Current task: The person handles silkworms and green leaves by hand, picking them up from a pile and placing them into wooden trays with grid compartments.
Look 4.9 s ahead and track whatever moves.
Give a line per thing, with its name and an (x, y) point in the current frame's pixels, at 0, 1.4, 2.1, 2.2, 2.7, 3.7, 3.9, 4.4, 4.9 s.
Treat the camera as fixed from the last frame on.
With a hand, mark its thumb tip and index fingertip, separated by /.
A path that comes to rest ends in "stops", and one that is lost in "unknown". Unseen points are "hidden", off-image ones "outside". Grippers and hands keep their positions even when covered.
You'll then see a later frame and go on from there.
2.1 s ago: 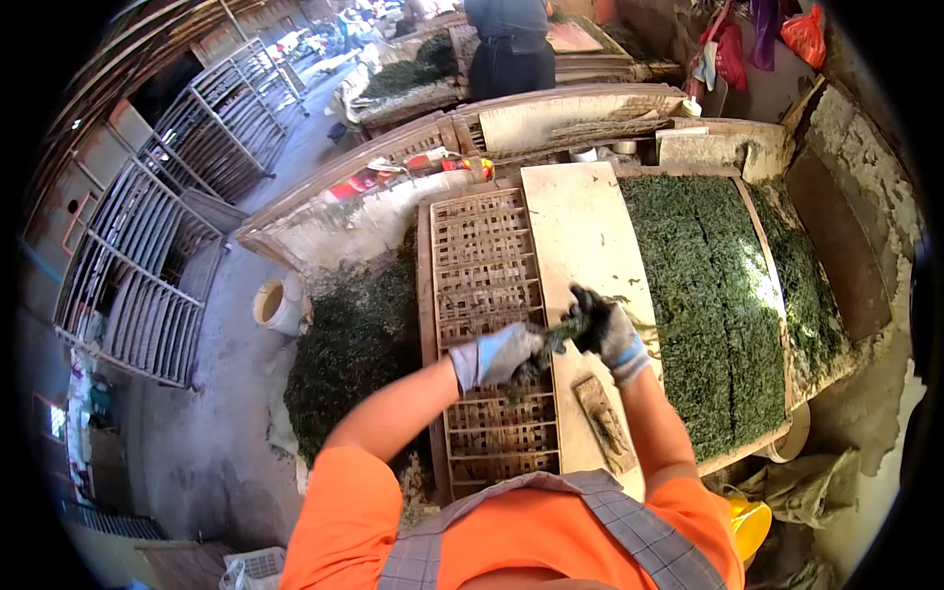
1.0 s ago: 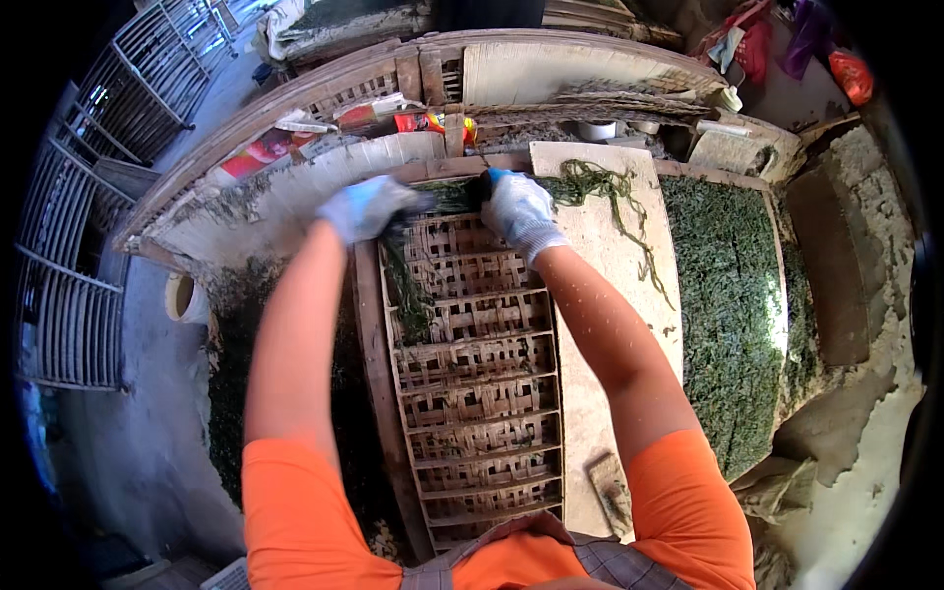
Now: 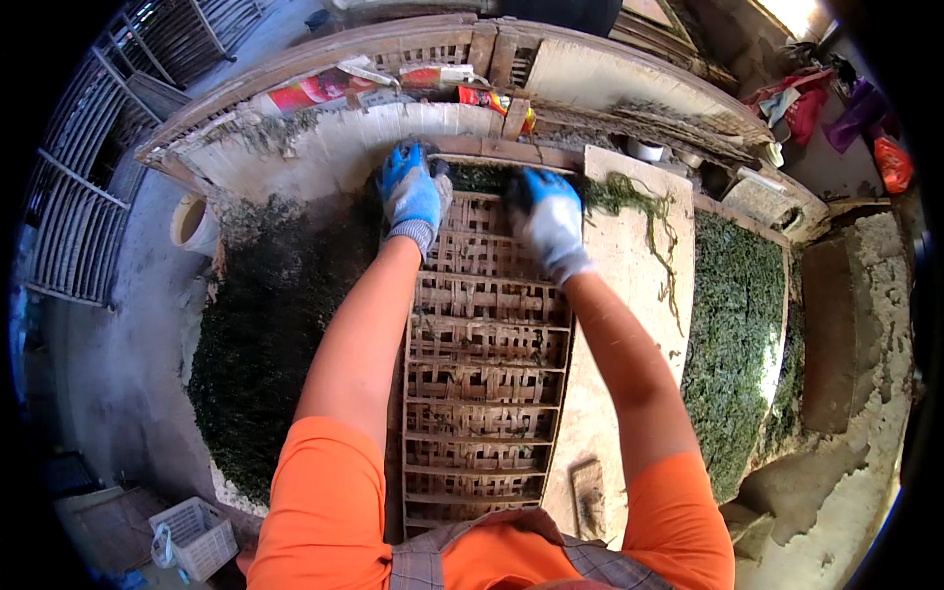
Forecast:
bundle of dark green strands: (484, 178) (472, 174) (472, 174) (472, 174) (515, 177) (456, 176) (465, 176) stops
small clump of green strands: hidden (347, 237) (283, 199) (335, 147) (477, 166) hidden hidden hidden hidden
left hand: (439, 161)/(424, 148) (338, 247)/(344, 241) (278, 197)/(292, 173) (331, 148)/(350, 117) (461, 177)/(485, 130) (467, 209)/(465, 170) (461, 215)/(457, 177) (454, 213)/(453, 181) (478, 210)/(473, 171)
right hand: (516, 193)/(525, 173) (524, 191)/(534, 175) (509, 191)/(520, 173) (515, 183)/(517, 164) (558, 180)/(553, 157) (482, 137)/(490, 132) (467, 142)/(460, 142) (525, 171)/(513, 152) (568, 194)/(575, 196)

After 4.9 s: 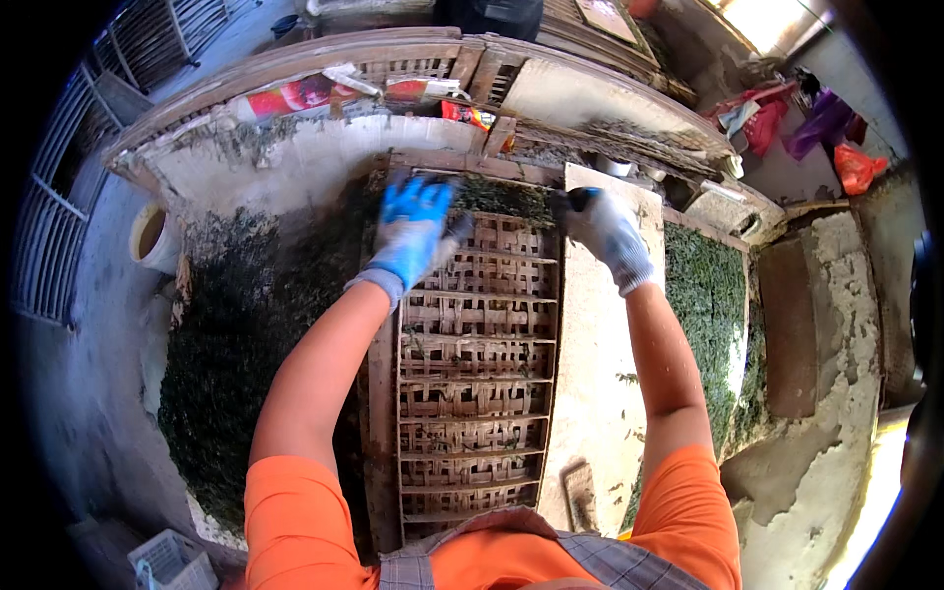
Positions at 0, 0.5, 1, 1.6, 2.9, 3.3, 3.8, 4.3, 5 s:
bundle of dark green strands: (504, 199) (515, 197) (535, 199) (516, 197) (564, 208) (523, 198) (517, 194) (484, 191) (508, 197)
left hand: (469, 227)/(464, 187) (473, 229)/(496, 194) (477, 232)/(497, 192) (557, 219)/(570, 169) (510, 221)/(528, 193) (446, 196)/(439, 184) (444, 178)/(445, 160) (443, 225)/(441, 185) (400, 204)/(396, 140)
right hand: (556, 212)/(561, 214) (528, 245)/(518, 207) (506, 227)/(518, 193) (470, 212)/(488, 197) (495, 222)/(497, 221) (487, 227)/(497, 213) (528, 200)/(522, 190) (496, 189)/(494, 170) (435, 232)/(427, 194)

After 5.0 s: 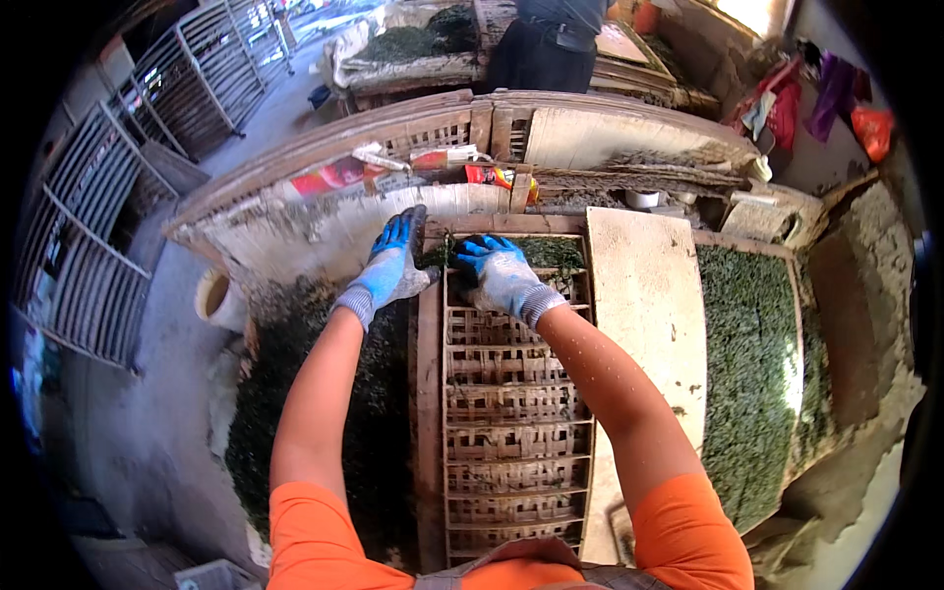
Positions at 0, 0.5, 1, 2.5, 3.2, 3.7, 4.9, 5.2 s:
bundle of dark green strands: (524, 251) (518, 251) (486, 249) (514, 252) stops
left hand: (433, 269)/(420, 211) (400, 238)/(397, 230) (433, 239)/(426, 220) (380, 274)/(366, 258) (377, 266)/(377, 245) (441, 248)/(434, 230) (470, 263)/(467, 244) (471, 262)/(475, 241)
right hand: (467, 291)/(456, 257) (455, 286)/(442, 262) (463, 293)/(457, 282) (474, 240)/(477, 233) (540, 197)/(543, 204) (533, 229)/(547, 239) (663, 319)/(668, 295) (630, 535)/(656, 516)

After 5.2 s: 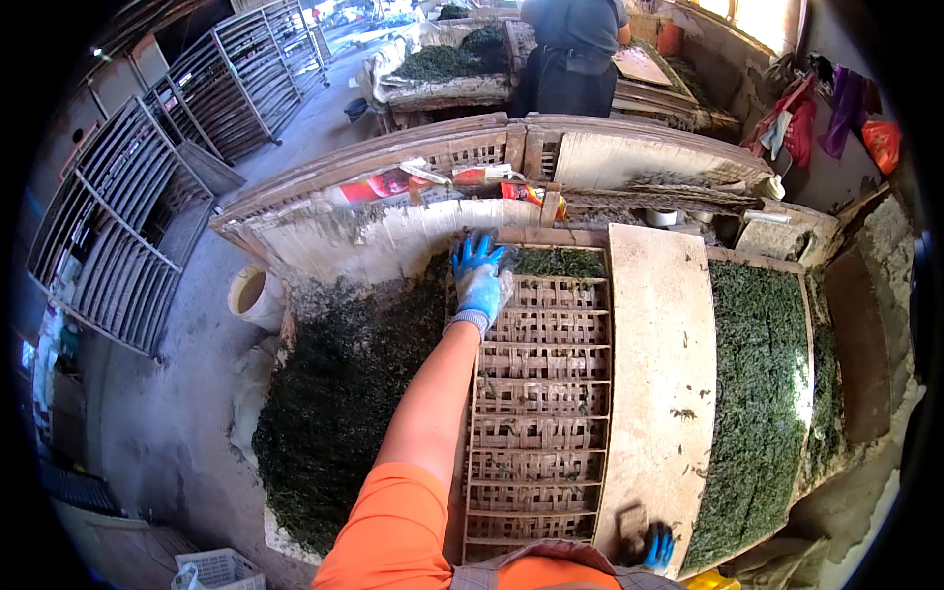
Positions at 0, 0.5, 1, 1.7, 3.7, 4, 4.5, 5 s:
small flat wooden block: (631, 534) (579, 309) (536, 268) stops
bundle of dark green strands: hidden hidden hidden hidden (264, 434) (248, 482) (231, 439) (179, 415)
left hand: (505, 269)/(510, 251) (480, 258)/(475, 244) (465, 247)/(470, 240) (488, 510)/(471, 478) (256, 453)/(278, 452) (198, 450)/(217, 428) (242, 493)/(253, 459) (237, 462)/(240, 436)
right hand: (641, 536)/(666, 518) (601, 327)/(603, 310) (533, 315)/(532, 272) (539, 427)/(544, 395) (272, 399)/(289, 375) (379, 510)/(372, 483) (238, 458)/(250, 461) (155, 388)/(166, 375)

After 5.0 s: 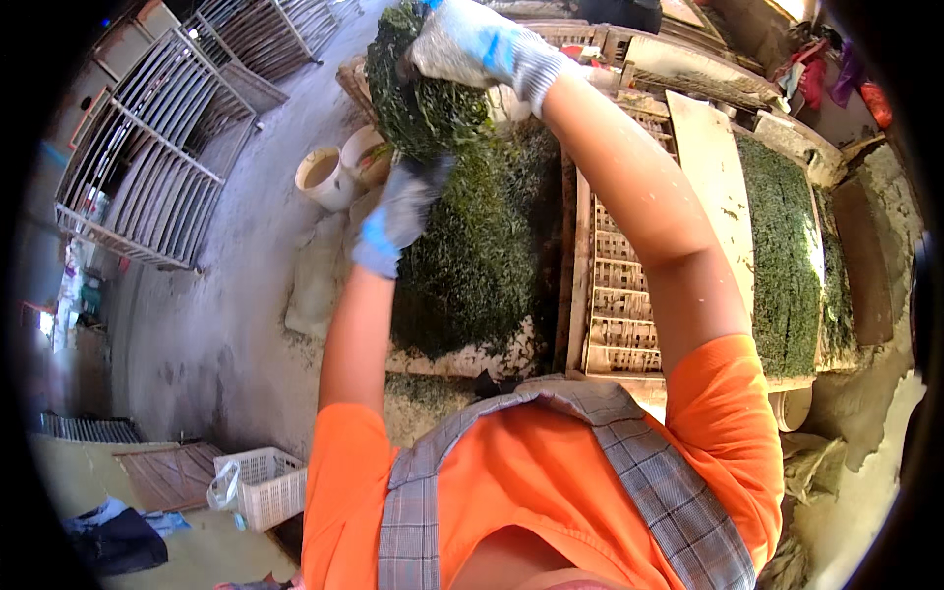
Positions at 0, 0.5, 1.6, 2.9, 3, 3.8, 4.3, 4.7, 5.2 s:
bundle of dark green strands: (420, 96) (458, 203) (409, 115) (395, 84) (383, 78) (398, 157) (335, 196) (417, 215) (571, 146)
left hand: (411, 190)/(421, 166) (436, 186)/(448, 178) (379, 138)/(392, 107) (390, 39)/(422, 39) (354, 14)/(386, 12) (374, 110)/(403, 95) (342, 145)/(374, 143) (407, 199)/(414, 183) (559, 141)/(571, 126)
right hand: (420, 64)/(430, 61) (495, 277)/(477, 246) (429, 97)/(409, 89) (451, 187)/(440, 160) (461, 200)/(445, 179) (453, 179)/(434, 168) (521, 229)/(526, 229) (492, 284)/(492, 275) (676, 239)/(667, 215)

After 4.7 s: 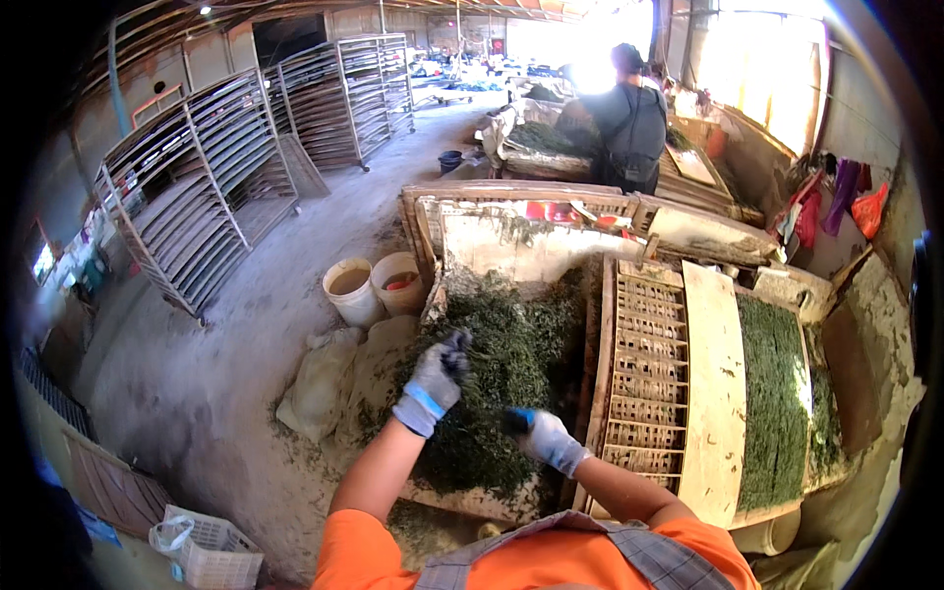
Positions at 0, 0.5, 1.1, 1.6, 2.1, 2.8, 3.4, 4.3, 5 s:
bundle of dark green strands: (463, 361) (626, 323) (709, 364) (678, 294) (633, 290) (637, 288) stops
left hand: (455, 344)/(465, 331) (604, 319)/(613, 306) (668, 371)/(666, 379) (622, 307)/(617, 307) (560, 267)/(560, 270) (544, 261)/(545, 261) (551, 363)/(536, 334) (535, 359)/(528, 333) (521, 330)/(522, 330)
right hand: (514, 433)/(514, 426) (681, 401)/(675, 381) (713, 361)/(707, 356) (721, 302)/(718, 309) (647, 301)/(647, 300) (652, 305)/(656, 299) (651, 292)/(656, 299) stops

